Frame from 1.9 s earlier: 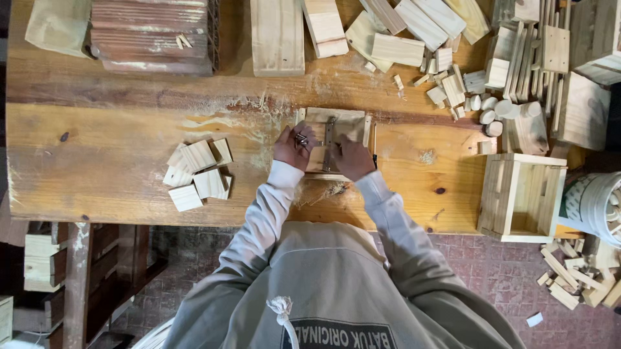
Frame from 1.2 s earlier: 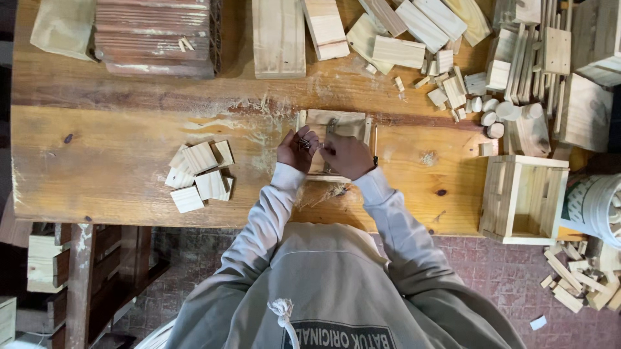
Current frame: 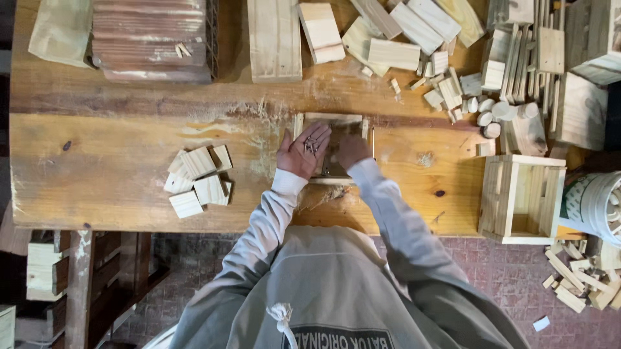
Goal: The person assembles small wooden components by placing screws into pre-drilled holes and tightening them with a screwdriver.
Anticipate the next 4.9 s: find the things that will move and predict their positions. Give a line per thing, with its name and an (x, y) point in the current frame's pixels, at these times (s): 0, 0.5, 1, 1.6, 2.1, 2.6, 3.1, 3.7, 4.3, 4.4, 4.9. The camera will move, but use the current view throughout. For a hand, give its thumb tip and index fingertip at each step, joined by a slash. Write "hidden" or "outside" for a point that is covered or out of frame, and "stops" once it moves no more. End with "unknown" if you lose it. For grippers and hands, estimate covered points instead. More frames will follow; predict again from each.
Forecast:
small wooden box with metal brackets: (332, 147) (332, 147) (332, 147) (332, 147) (332, 147) (332, 147) (332, 147) (332, 147) (330, 149) (330, 146) (336, 104)
wooden panel with metal bracket: (365, 132) (365, 132) (365, 132) (365, 132) (365, 132) (365, 132) (365, 132) (365, 132) (375, 151) (379, 151) (391, 106)
handful of small screws: (310, 145) (313, 146) (311, 146) (311, 148) (309, 148) (314, 150) hidden hidden (236, 112) stops
left hand: (286, 130)/(317, 123) (288, 130)/(320, 124) (288, 131)/(318, 124) (289, 132)/(318, 127) (288, 134)/(316, 127) (295, 137)/(321, 133) (256, 126)/(255, 128) (250, 124)/(250, 110) (308, 161)/(292, 150) (302, 157)/(288, 147) (317, 118)/(299, 108)
right hand: (343, 148)/(346, 151) (346, 145)/(351, 143) (344, 152)/(348, 156) (347, 153)/(350, 160) (338, 159)/(343, 165) (323, 148)/(323, 144) (336, 177)/(332, 181) (334, 180)/(336, 175) (346, 163)/(359, 156) (345, 158)/(363, 152) (354, 118)/(363, 111)

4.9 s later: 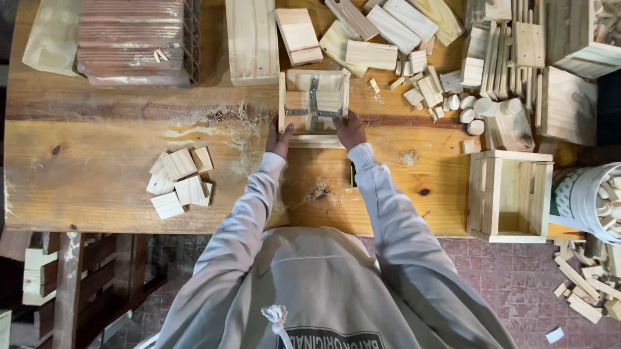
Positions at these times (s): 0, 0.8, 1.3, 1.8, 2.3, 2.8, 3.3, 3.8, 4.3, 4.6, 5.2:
wooden panel with metal bracket: (344, 97) (317, 173) (309, 182) (303, 166) (302, 168) (301, 173) (299, 173) (298, 173) (299, 171) (300, 172) (296, 178)
black and yellow screwdriver: (352, 167) (352, 167) (352, 167) (352, 167) (359, 161) (316, 159) (310, 155) (309, 156) (310, 156) (305, 158) (301, 164)
left hand: (294, 119)/(278, 111) (311, 172)/(310, 164) (307, 183)/(306, 174) (309, 166)/(303, 156) (309, 167)/(305, 156) (310, 169)/(306, 158) (310, 169)/(308, 158) (310, 169)/(307, 158) (310, 169)/(307, 158) (311, 170)/(307, 159) (317, 165)/(311, 159)
right hand: (331, 118)/(341, 112) (330, 181)/(324, 176) (306, 195)/(307, 201) (305, 181)/(305, 188) (362, 176)/(375, 174) (317, 155)/(328, 152) (312, 152)/(323, 149) (312, 154)/(322, 150) (310, 158)/(319, 154) (312, 163)/(313, 153) (313, 167)/(305, 153)

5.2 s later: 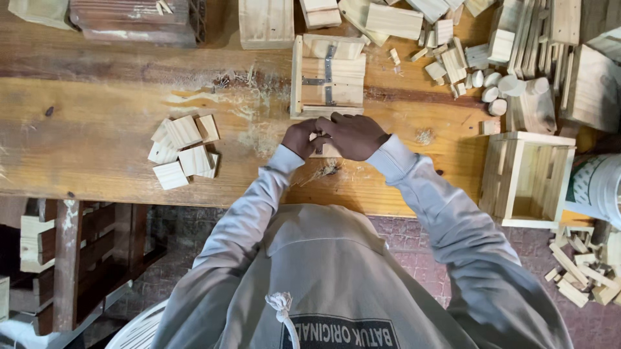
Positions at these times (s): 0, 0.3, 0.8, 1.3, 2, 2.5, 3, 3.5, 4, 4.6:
right hand: (328, 139)/(320, 123) (318, 126)/(331, 121) (327, 137)/(323, 132) (317, 130)/(320, 125) (315, 123)/(335, 110) (327, 134)/(321, 130) (323, 122)/(345, 124) (327, 130)/(318, 123) (315, 125)/(335, 121) (326, 137)/(320, 129)

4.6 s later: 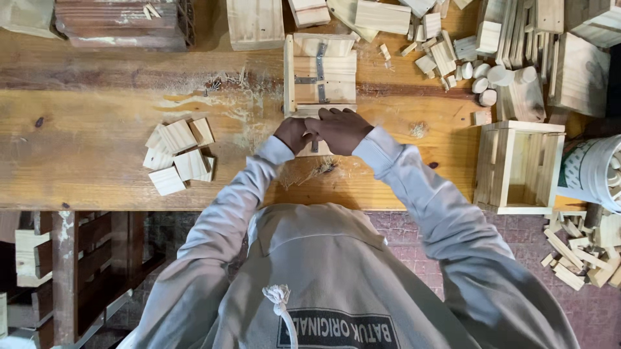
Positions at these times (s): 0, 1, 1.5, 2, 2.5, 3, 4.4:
right hand: (320, 136)/(314, 129) (307, 127)/(326, 122) (316, 137)/(309, 125) (329, 132)/(314, 120) (315, 130)/(323, 117) (318, 135)/(319, 120) (312, 141)/(319, 136)

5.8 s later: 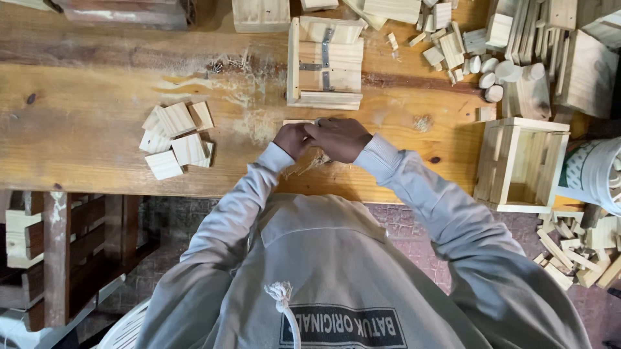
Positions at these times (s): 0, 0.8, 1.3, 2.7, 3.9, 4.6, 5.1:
wooden panel with metal bracket: (305, 130) (302, 131) (311, 137) (315, 136) (308, 131) stops
left hand: (315, 137)/(311, 139) (319, 137)/(312, 136) (317, 140)/(308, 141) (319, 137)/(324, 123) (315, 135)/(308, 137) stops
right hand: (319, 142)/(312, 135) (309, 137)/(318, 128) (326, 144)/(313, 134) (324, 131)/(319, 125) (316, 139)/(316, 132) (306, 125)/(325, 123) (324, 138)/(316, 130)

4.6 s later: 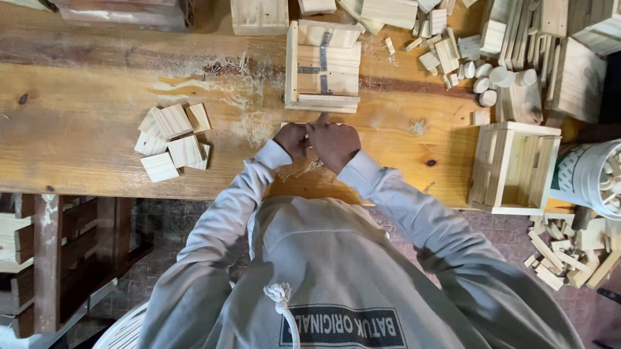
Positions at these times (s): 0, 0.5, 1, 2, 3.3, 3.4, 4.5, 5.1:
left hand: (315, 140)/(307, 138) (318, 137)/(309, 141) (322, 142)/(315, 142) (316, 139)/(306, 134) (311, 141)/(305, 152) (309, 139)/(301, 146) (315, 136)/(311, 140) (316, 142)/(313, 135)
right hand: (305, 128)/(325, 126) (323, 141)/(315, 133) (320, 139)/(323, 117) (310, 139)/(318, 128) (311, 148)/(305, 134) (317, 146)/(312, 138) (309, 130)/(323, 134) (323, 150)/(316, 131)

